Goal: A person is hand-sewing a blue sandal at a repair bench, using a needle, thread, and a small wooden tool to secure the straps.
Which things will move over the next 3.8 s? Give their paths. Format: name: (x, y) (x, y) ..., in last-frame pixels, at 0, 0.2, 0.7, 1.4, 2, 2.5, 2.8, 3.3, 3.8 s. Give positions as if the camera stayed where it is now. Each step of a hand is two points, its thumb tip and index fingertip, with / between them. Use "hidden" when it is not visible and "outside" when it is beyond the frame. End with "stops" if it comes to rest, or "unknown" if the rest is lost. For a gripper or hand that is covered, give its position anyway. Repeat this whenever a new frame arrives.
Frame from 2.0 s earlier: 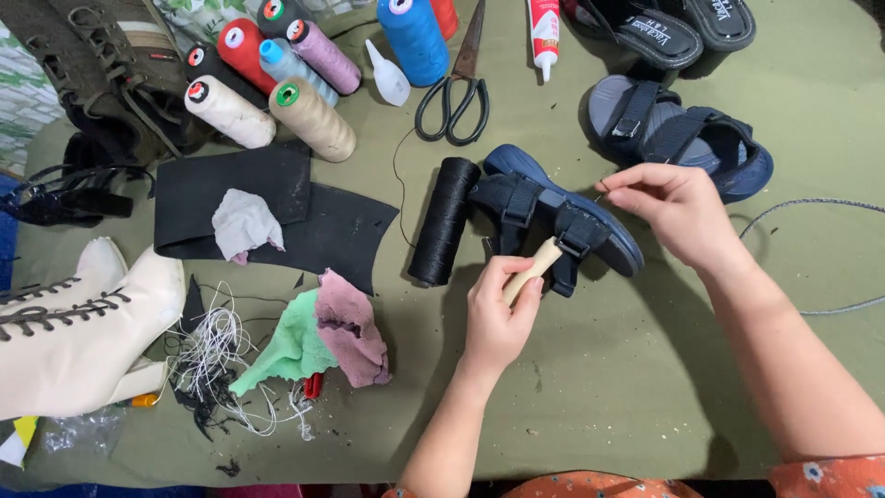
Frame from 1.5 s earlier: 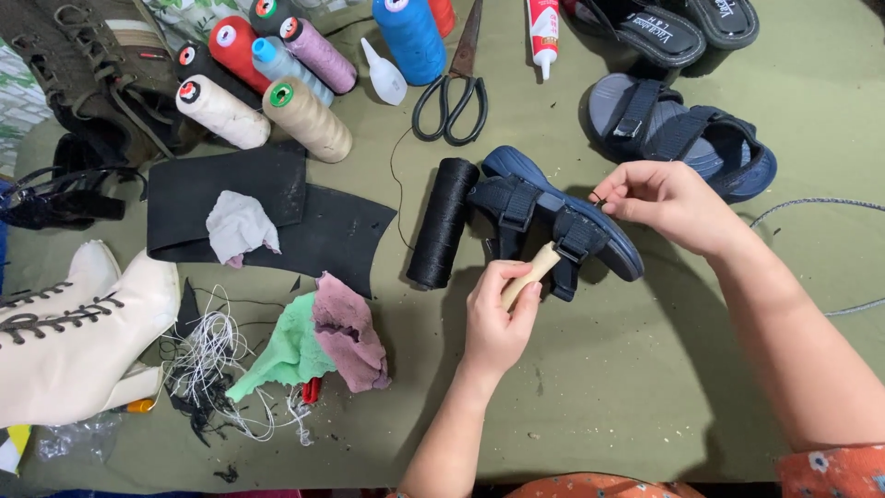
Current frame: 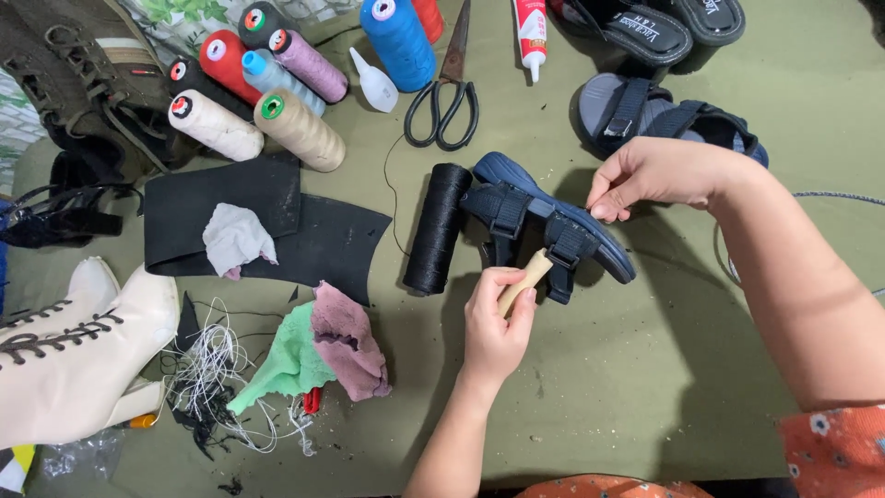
blue sandal with dark straps: (546, 221) (547, 223) (550, 229) (549, 228) (546, 240) (539, 242) (533, 236) (528, 226) (528, 225)
wooden-handled awl: (527, 278) (528, 278) (537, 281) (556, 275) (565, 297) (562, 311) (566, 284) hidden hidden
left hand: (528, 292)/(522, 283) (526, 292)/(523, 280) (531, 294)/(528, 272) (567, 294)/(551, 244) (576, 285)/(573, 249) (564, 279)/(578, 280) (576, 289)/(539, 240) (567, 276)/(551, 241) (569, 279)/(550, 233)
right hand: (597, 216)/(596, 220) (607, 215)/(605, 215) (627, 231)/(604, 221) (600, 249)/(610, 226) (603, 253)/(610, 241) (599, 242)/(604, 234) (600, 244)/(597, 231) (590, 230)/(589, 224) (593, 227)/(592, 219)

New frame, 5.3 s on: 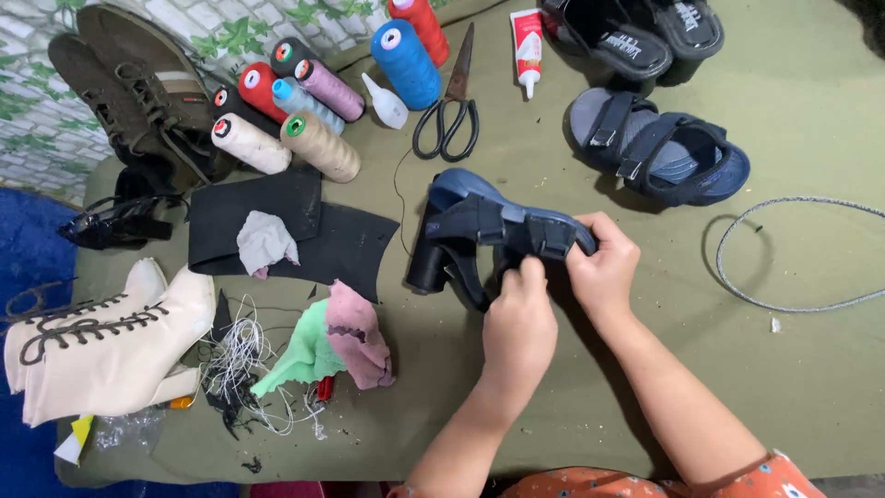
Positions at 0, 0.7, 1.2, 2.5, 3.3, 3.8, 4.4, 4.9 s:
wooden-handled awl: hidden (540, 266) hidden (523, 297) (528, 302) hidden hidden (521, 310)
left hand: (538, 281)/(534, 273) (549, 265)/(537, 238) (539, 264)/(527, 238) (529, 252)/(539, 230) (534, 259)/(537, 232) (528, 279)/(534, 257) (522, 266)/(530, 268) (524, 270)/(530, 242)
right hand: (567, 234)/(566, 230) (561, 221)/(576, 226) (539, 228)/(569, 234) (553, 220)/(571, 224) (554, 221)/(574, 226) (548, 230)/(569, 236) (538, 220)/(561, 221) (537, 221)/(563, 222)

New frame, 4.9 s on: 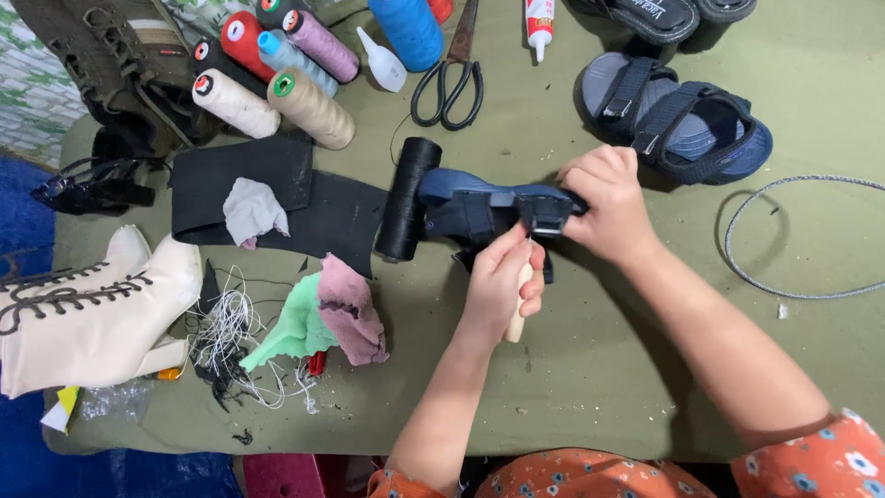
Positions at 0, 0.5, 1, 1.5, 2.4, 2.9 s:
blue sandal with dark straps: (498, 209) (503, 202) (508, 198) (509, 200) (547, 210) (540, 203)
wooden-handled awl: (523, 288) (530, 246) (534, 239) (532, 235) (554, 344) (567, 412)
left hand: (528, 246)/(535, 216) (537, 242)/(519, 198) (538, 240)/(521, 195) (538, 237)/(509, 180) (567, 359)/(591, 325) (533, 212)/(531, 210)
right hand: (544, 194)/(571, 196) (559, 180)/(568, 178) (569, 178)/(572, 173) (570, 183)/(572, 178) (632, 195)/(622, 184) (583, 193)/(580, 175)

